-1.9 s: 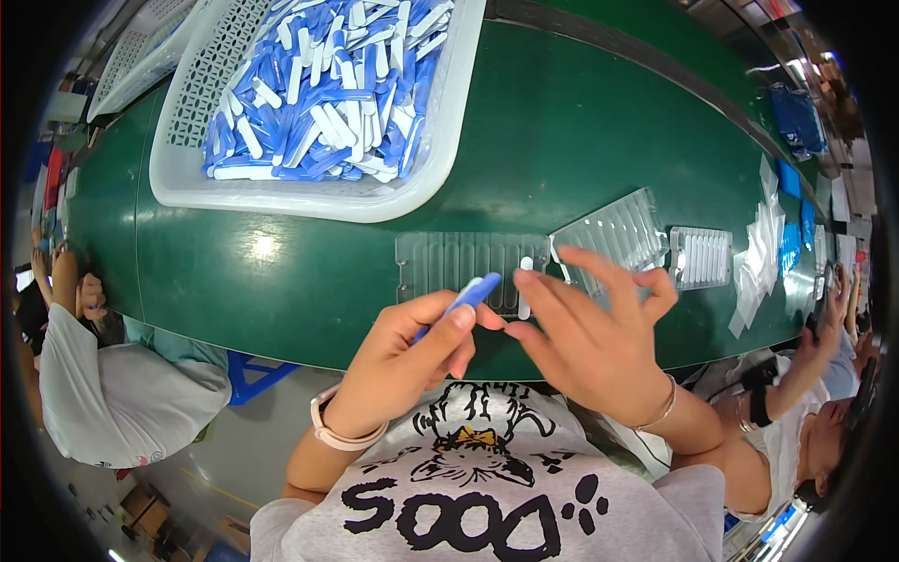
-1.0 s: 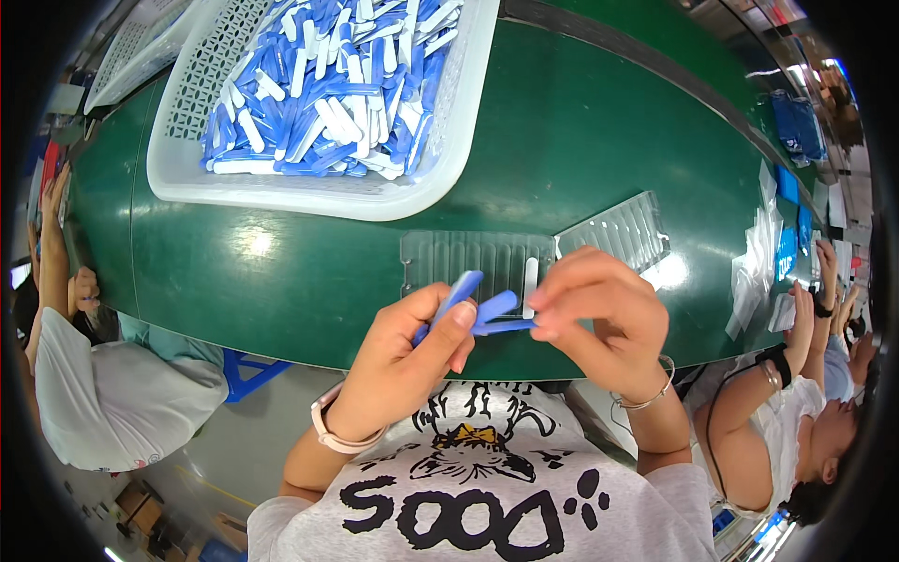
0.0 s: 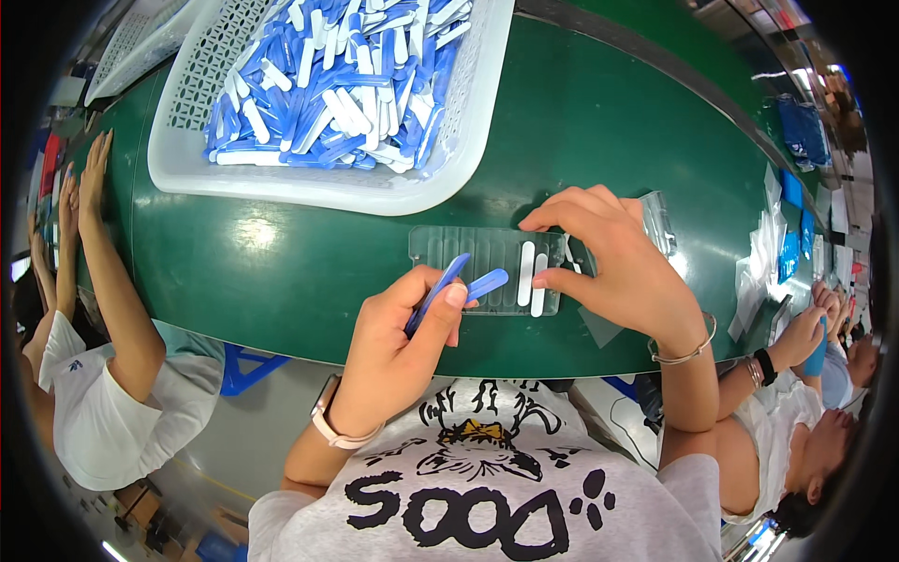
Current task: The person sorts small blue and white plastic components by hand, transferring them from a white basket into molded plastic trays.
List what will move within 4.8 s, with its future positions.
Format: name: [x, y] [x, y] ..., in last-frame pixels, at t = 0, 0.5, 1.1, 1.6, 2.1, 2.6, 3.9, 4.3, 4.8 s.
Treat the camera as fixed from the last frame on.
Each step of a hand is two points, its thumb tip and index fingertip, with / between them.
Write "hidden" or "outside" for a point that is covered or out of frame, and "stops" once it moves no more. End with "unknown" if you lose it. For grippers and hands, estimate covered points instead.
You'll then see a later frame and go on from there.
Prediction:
bunch of blue and white plastic pieces: [438, 292] [453, 302] [450, 281] [450, 311] [433, 318] [418, 340] [426, 314] [421, 332] [417, 318]
blue and white plastic piece: [483, 285] [498, 298] [512, 272] stops
blue and white plastic piece: hidden hidden hidden [489, 299] [510, 282] [498, 271] stops
left hand: [462, 286]/[464, 307] [471, 298]/[478, 309] [443, 285]/[482, 285] [463, 309]/[484, 315] [439, 296]/[463, 324] [432, 293]/[410, 344] [415, 307]/[451, 300] [435, 320]/[468, 314] [425, 307]/[459, 306]
right hand: [541, 284]/[538, 234] [508, 318]/[515, 293] [517, 327]/[527, 292] [518, 313]/[511, 286] [537, 270]/[543, 254] [505, 250]/[523, 226] [503, 331]/[486, 291] [483, 314]/[480, 299] [485, 316]/[486, 299]

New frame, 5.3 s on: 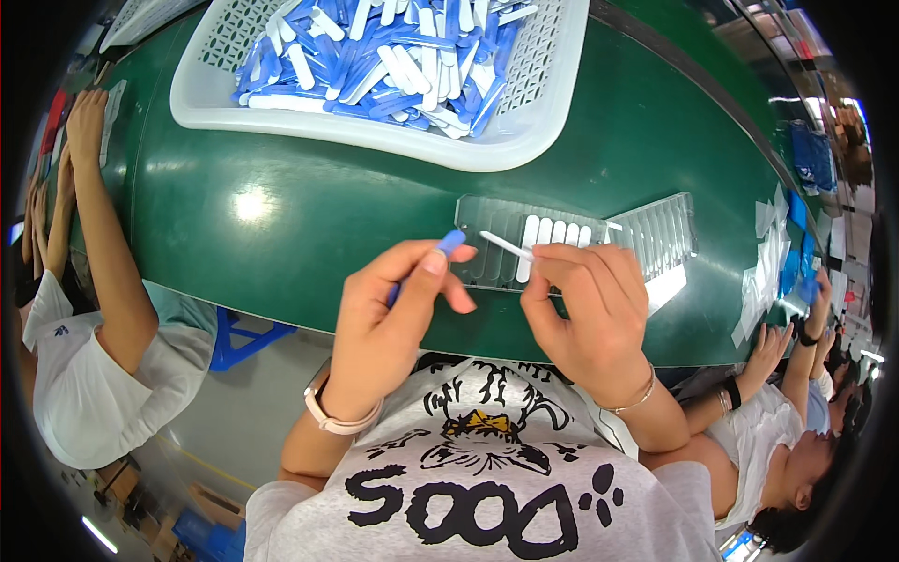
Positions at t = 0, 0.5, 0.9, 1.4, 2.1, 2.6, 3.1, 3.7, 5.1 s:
bunch of blue and white plastic pieces: [426, 267] [443, 250] [433, 253] [446, 304] [422, 339] [427, 321] [426, 326] [421, 302] [536, 324]
blue and white plastic piece: [507, 246] [524, 258] [512, 246] stops
blue and white plastic piece: hidden hidden hidden [490, 276] [500, 240] stops
blue and white plastic piece: hidden hidden hidden hidden hidden [447, 311] [525, 278] [505, 268] [468, 237]
left hand: [435, 256]/[465, 252] [465, 237]/[489, 247] [450, 242]/[474, 249] [490, 284]/[508, 295] [443, 324]/[476, 248] [438, 264]/[475, 236] [433, 259]/[478, 282] [483, 288]/[481, 291] [585, 332]/[571, 332]
right hand: [542, 279]/[552, 281] [528, 291]/[535, 277] [512, 300]/[523, 283] [510, 296]/[514, 273] [517, 288]/[523, 261] [488, 358]/[473, 341] [550, 265]/[547, 258] [538, 262]/[528, 243] [606, 329]/[624, 302]

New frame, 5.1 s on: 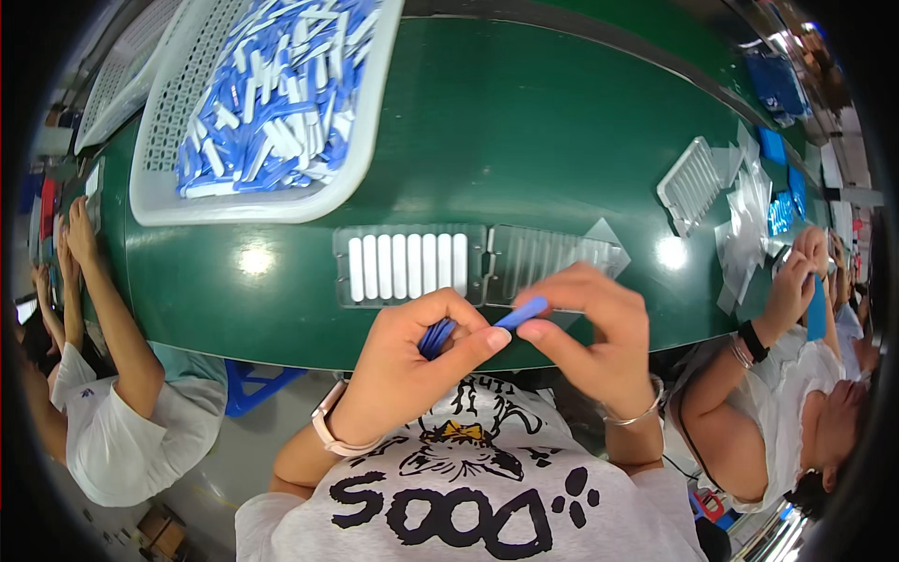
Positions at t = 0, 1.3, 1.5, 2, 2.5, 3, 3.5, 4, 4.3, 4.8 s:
bunch of blue and white plastic pieces: [437, 337] [522, 354] [513, 351] [514, 330] [520, 333] [513, 304] [510, 304] [505, 321] [501, 297] [496, 301]
blue and white plastic piece: [520, 316] [602, 262] stops
blue and white plastic piece: hidden [586, 350] [596, 282] [587, 269] stops
blue and white plastic piece: hidden hidden hidden hidden [555, 322] [607, 261] [571, 269] [572, 260] stops
blue and white plastic piece: hidden hidden hidden hidden hidden hidden hidden [581, 287] [559, 261] [546, 262]
left hand: [492, 337]/[479, 339] [553, 362]/[567, 372] [535, 330]/[566, 326] [533, 335]/[552, 329] [539, 330]/[553, 354] [537, 294]/[545, 331] [519, 291]/[545, 302] [536, 312]/[546, 333] [510, 293]/[533, 305] [504, 298]/[529, 292]
right hand: [518, 331]/[529, 299] [591, 346]/[597, 329] [613, 266]/[620, 262] [591, 262]/[601, 231] [570, 300]/[570, 295] [624, 279]/[642, 279] [581, 307]/[582, 288] [591, 285]/[600, 257] [581, 292]/[586, 289] [539, 345]/[558, 298]

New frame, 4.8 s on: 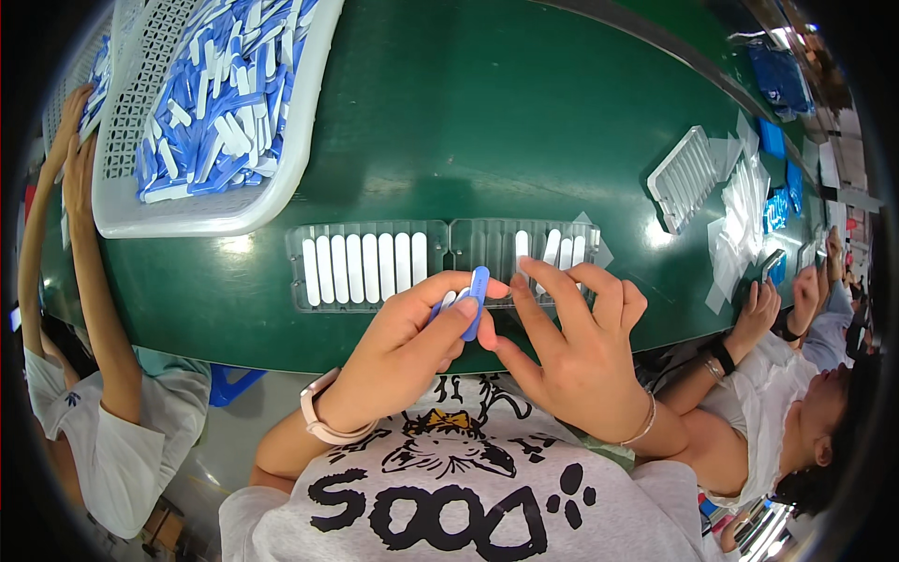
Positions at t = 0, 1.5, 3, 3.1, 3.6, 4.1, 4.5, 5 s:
bunch of blue and white plastic pieces: [464, 302] [466, 325] [409, 326] [413, 324] [409, 316] [423, 305] [428, 308] [473, 312]
blue and white plastic piece: [521, 259] [542, 273] [542, 273] [542, 273] hidden hidden hidden hidden
blue and white plastic piece: hidden [511, 310] [509, 285] [509, 285] [499, 257] stops
blue and white plastic piece: hidden hidden [478, 348] [501, 338] [476, 278] stops
blue and white plastic piece: hidden hidden hidden hidden [431, 298] [451, 292] [464, 295] [521, 255]
left hand: [472, 300]/[501, 292] [493, 328]/[512, 306] [444, 331]/[477, 316] [450, 326]/[487, 308] [421, 317]/[458, 295] [441, 302]/[460, 288] [452, 305]/[464, 308] [447, 322]/[480, 282]
right hand: [512, 345]/[533, 296] [544, 320]/[558, 298] [515, 373]/[517, 380] [529, 352]/[533, 352] [512, 246]/[514, 229] [519, 252]/[521, 230] [494, 312]/[477, 274] [533, 243]/[548, 235]

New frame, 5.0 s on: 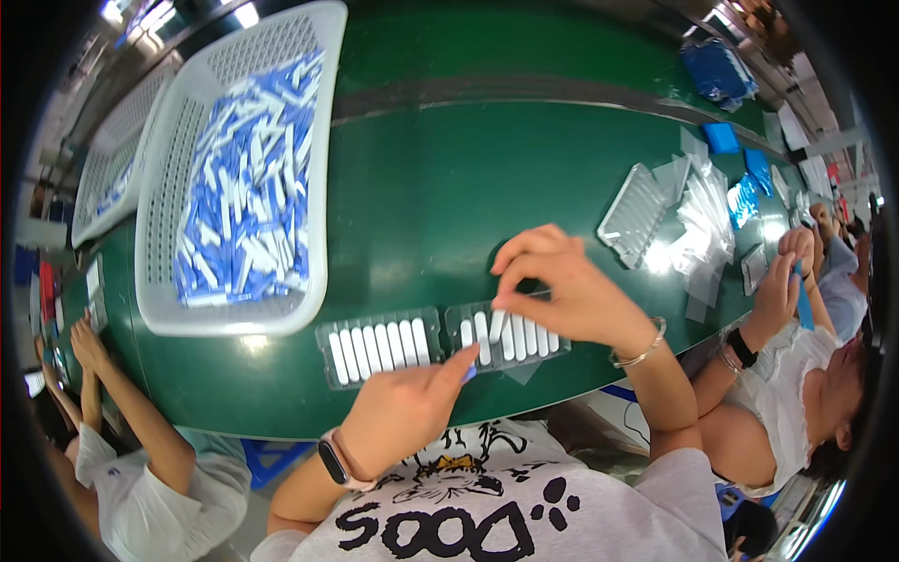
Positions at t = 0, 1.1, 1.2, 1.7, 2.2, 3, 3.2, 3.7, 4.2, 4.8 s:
bunch of blue and white plastic pieces: [468, 374] [457, 368] [394, 360] [343, 346] [380, 280] [380, 273] [381, 278] [380, 280] hidden hidden
clear molded plastic tray: [379, 348] [379, 348] [379, 348] [394, 313] [434, 249] [427, 235] [428, 237] [426, 238] [425, 243] [456, 222]
clear molded plastic tray: [508, 334] [518, 326] [513, 327] [534, 204] [542, 181] [548, 179] [546, 179] [550, 177] [554, 210] [682, 200]
left hand: [449, 385]/[469, 349] [445, 373]/[460, 335] [397, 366]/[396, 336] [377, 360]/[316, 289] [419, 298]/[361, 227] [408, 289]/[350, 224] [410, 289]/[350, 225] [411, 291]/[348, 229] [413, 293]/[348, 225] [426, 269]/[375, 193]
right hand: [506, 310]/[517, 302] [549, 356]/[553, 275] [544, 353]/[547, 272] [567, 237]/[559, 170] [565, 193]/[566, 168] [567, 211]/[562, 178] [547, 193]/[552, 168] [506, 167]/[516, 146] [501, 215]/[494, 191] [638, 236]/[626, 189]

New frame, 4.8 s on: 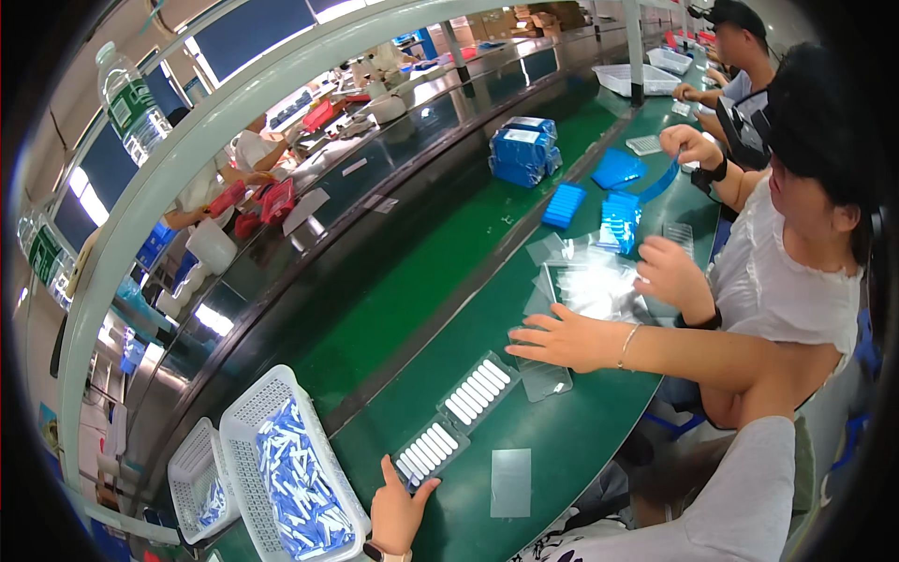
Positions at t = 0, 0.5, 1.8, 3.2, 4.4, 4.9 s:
bunch of blue and white plastic pieces: hidden hidden [414, 532] [434, 544] [455, 534] [459, 532]
clear molded plastic tray: [428, 452] [470, 399] [491, 378] stops
clear molded plastic tray: [544, 371] [572, 396] [449, 481] stops
small clear plastic bag: [510, 482] [510, 482] [609, 306] hidden hidden hidden
blue and white plastic piece: hidden hidden hidden [460, 512] [461, 468] [455, 470]
left hand: [437, 485]/[381, 460] [480, 429]/[424, 402] [405, 507]/[421, 506] [445, 526]/[457, 520] [457, 524]/[446, 493] [455, 512]/[461, 492]
right hand: [558, 355]/[514, 345] [600, 378]/[562, 369] [611, 317]/[618, 314] [481, 510]/[467, 499] [500, 482]/[474, 473] [480, 519]/[468, 515]

